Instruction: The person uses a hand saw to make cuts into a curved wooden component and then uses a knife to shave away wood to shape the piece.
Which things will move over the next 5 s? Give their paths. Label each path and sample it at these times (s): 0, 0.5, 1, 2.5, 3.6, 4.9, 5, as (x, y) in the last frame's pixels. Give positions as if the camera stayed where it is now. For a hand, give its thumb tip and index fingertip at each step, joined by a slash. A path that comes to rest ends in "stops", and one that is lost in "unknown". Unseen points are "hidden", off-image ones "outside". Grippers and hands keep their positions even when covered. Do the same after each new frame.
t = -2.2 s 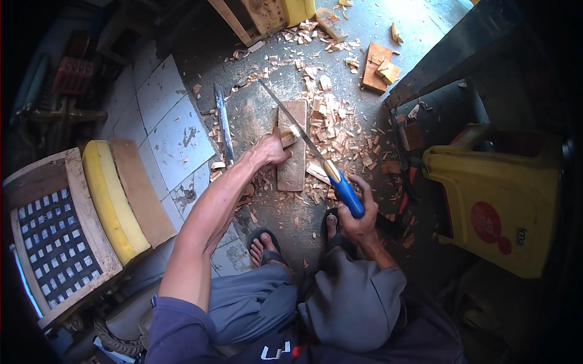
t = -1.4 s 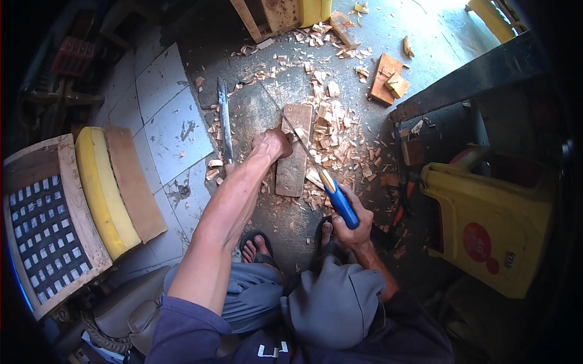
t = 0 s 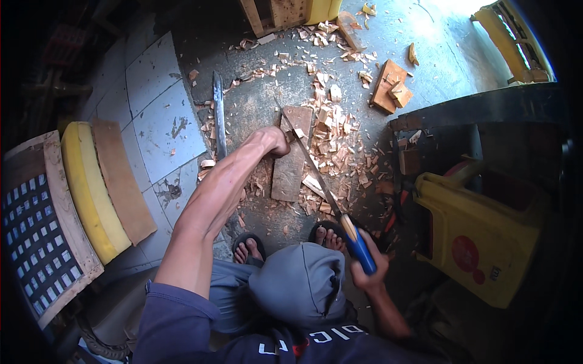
hand saw with blue handle: (328, 193) (309, 166) (315, 168) (357, 163) stops
curved wooden piece: (287, 139) (280, 138) (276, 140) (279, 152) (286, 154) stops
long knife with black handle: hidden hidden hidden (320, 150) (298, 142) (322, 133) (324, 164)
left hand: (273, 148)/(271, 151) (259, 154)/(259, 155) (270, 153)/(267, 156) (292, 165)/(280, 144) (291, 169)/(280, 149) (279, 169)/(272, 153) (284, 167)/(276, 150)
right hand: (357, 260)/(361, 229) (331, 222)/(336, 192) (338, 231)/(343, 203) (325, 201)/(331, 190) (306, 194)/(313, 187) (314, 198)/(322, 188) (314, 196)/(325, 185)

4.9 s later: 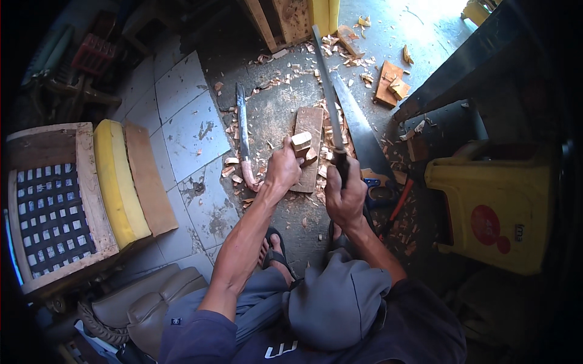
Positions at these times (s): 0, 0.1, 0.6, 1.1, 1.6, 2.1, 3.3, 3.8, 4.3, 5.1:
long knife with black handle: (332, 109) (337, 141) (327, 141) (336, 144) (310, 131) (317, 134) (308, 128) (299, 135) (302, 131) (310, 126)
left hand: (298, 160)/(291, 146) (303, 158)/(295, 143) (301, 159)/(293, 144) (300, 159)/(292, 147) (303, 161)/(292, 145) (302, 159)/(293, 142) (308, 163)/(298, 144) (309, 163)/(301, 149) (309, 162)/(304, 146) (311, 160)/(308, 139)
right hand: (329, 168)/(336, 160) (330, 171)/(339, 161) (323, 174)/(330, 169) (330, 168)/(338, 162) (321, 173)/(328, 168) (328, 170)/(331, 177) (312, 173)/(319, 155) (307, 175)/(313, 153) (311, 174)/(316, 154) (316, 175)/(325, 151)

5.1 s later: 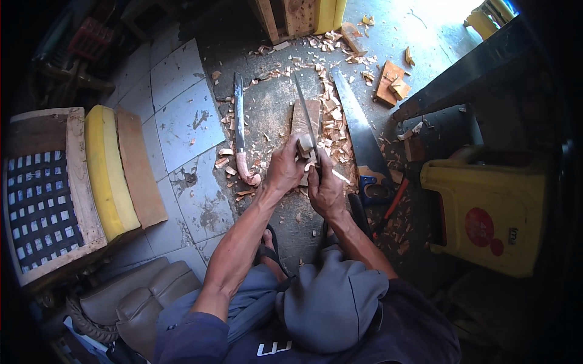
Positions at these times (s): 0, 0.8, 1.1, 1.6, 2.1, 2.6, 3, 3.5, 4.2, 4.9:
curved wooden piece: (304, 147) (299, 145) (298, 144) (299, 141) (301, 135) (293, 141) (297, 136) (301, 135) (295, 149) (302, 152)
long knife with black handle: (308, 121) (301, 124) (301, 122) (307, 122) (308, 105) (294, 121) (298, 116) (309, 118) (306, 119) (303, 119)
left hand: (307, 156)/(305, 135) (306, 154)/(297, 133) (304, 150)/(296, 133) (301, 152)/(292, 139) (310, 151)/(300, 132) (301, 151)/(292, 141) (305, 145)/(293, 122) (306, 150)/(297, 132) (307, 162)/(307, 143) (304, 161)/(302, 143)
right hand: (311, 172)/(321, 147) (309, 168)/(316, 142) (311, 163)/(317, 137) (314, 162)/(321, 137) (315, 159)/(323, 131) (304, 165)/(309, 138) (309, 156)/(316, 129) (317, 164)/(323, 141) (306, 156)/(313, 138) (309, 163)/(319, 141)

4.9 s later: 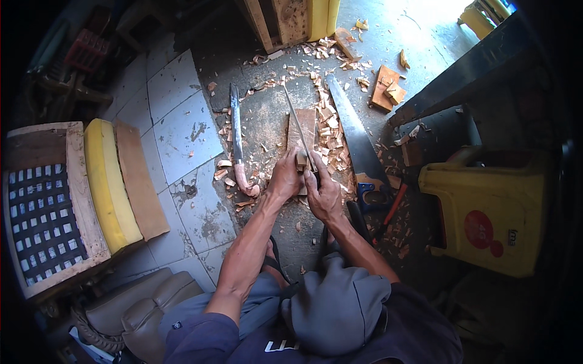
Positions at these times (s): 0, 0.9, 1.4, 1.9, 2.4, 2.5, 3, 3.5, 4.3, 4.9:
curved wooden piece: (301, 161) (305, 162) (300, 155) (297, 142) (298, 166) (296, 169) (297, 171) (299, 170) (294, 164) (295, 166)
long knife with black handle: (300, 129) (305, 129) (302, 126) (298, 120) (297, 136) (294, 138) (291, 140) (296, 142) (290, 133) (313, 141)
left hand: (303, 169)/(300, 152) (305, 169)/(303, 148) (300, 167)/(294, 151) (304, 149)/(298, 133) (306, 168)/(305, 147) (304, 172)/(305, 149) (305, 181)/(307, 160) (306, 176)/(307, 158) (306, 164)/(300, 148) (304, 175)/(302, 157)
right hand: (307, 173)/(316, 151) (310, 177)/(321, 154) (307, 173)/(311, 157) (305, 160)/(309, 145) (308, 175)/(311, 157) (307, 179)/(308, 161) (306, 183)/(308, 162) (308, 185)/(311, 163) (305, 174)/(309, 152) (319, 170)/(323, 155)

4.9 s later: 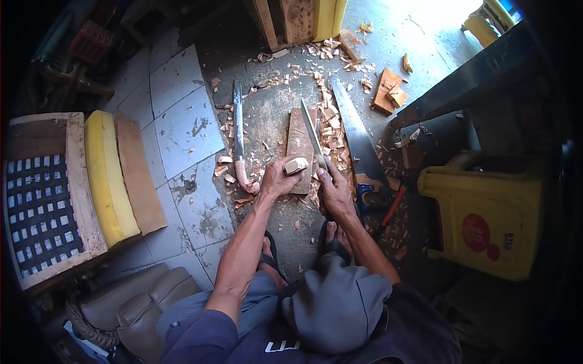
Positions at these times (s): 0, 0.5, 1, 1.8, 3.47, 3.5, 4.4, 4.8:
curved wooden piece: (295, 167) (298, 171) (301, 171) (305, 167) (300, 161) (304, 159) (296, 160) (289, 163)
long knife with black handle: (314, 142) (293, 143) (298, 142) (309, 136) (299, 127) (306, 129) (298, 135) (306, 141)
left hand: (304, 175)/(303, 157) (305, 177)/(306, 163) (305, 179)/(308, 166) (311, 169)/(314, 158) (306, 165)/(305, 149) (307, 165)/(306, 149) (302, 163)/(298, 151) (303, 171)/(299, 159)
right hand: (319, 170)/(324, 156) (306, 185)/(309, 165) (309, 185)/(312, 164) (316, 184)/(320, 160) (313, 175)/(319, 149) (315, 179)/(320, 153) (307, 171)/(312, 157) (315, 172)/(308, 170)

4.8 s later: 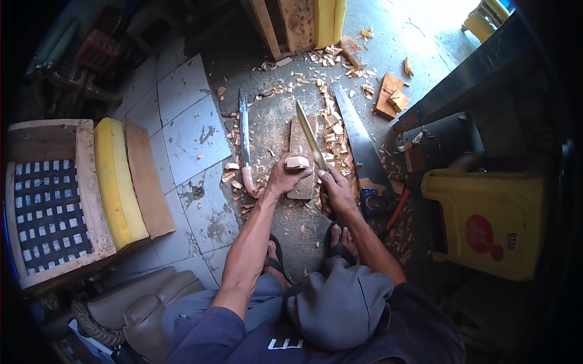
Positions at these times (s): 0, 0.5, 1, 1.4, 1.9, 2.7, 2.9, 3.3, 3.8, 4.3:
curved wooden piece: (296, 165) (297, 176) (300, 177) (302, 176) (301, 178) (298, 182) (302, 179) (297, 169) (277, 149) (279, 172)
long knife with black handle: (312, 143) (294, 152) (295, 151) (297, 148) (297, 154) (339, 166) (331, 169) (342, 177) (340, 174) (345, 176)
left hand: (310, 173)/(305, 161) (303, 187)/(309, 169) (305, 186)/(309, 172) (308, 186)/(314, 171) (307, 186)/(309, 161) (305, 184)/(307, 169) (309, 182)/(310, 167) (308, 170)/(301, 159) (297, 168)/(285, 140) (300, 183)/(291, 170)
right hand: (320, 174)/(315, 171) (311, 189)/(311, 172) (310, 190)/(311, 175) (313, 191)/(314, 170) (312, 183)/(313, 164) (341, 195)/(347, 188) (334, 197)/(341, 191) (345, 201)/(351, 190) (341, 201)/(349, 188) (345, 198)/(351, 190)

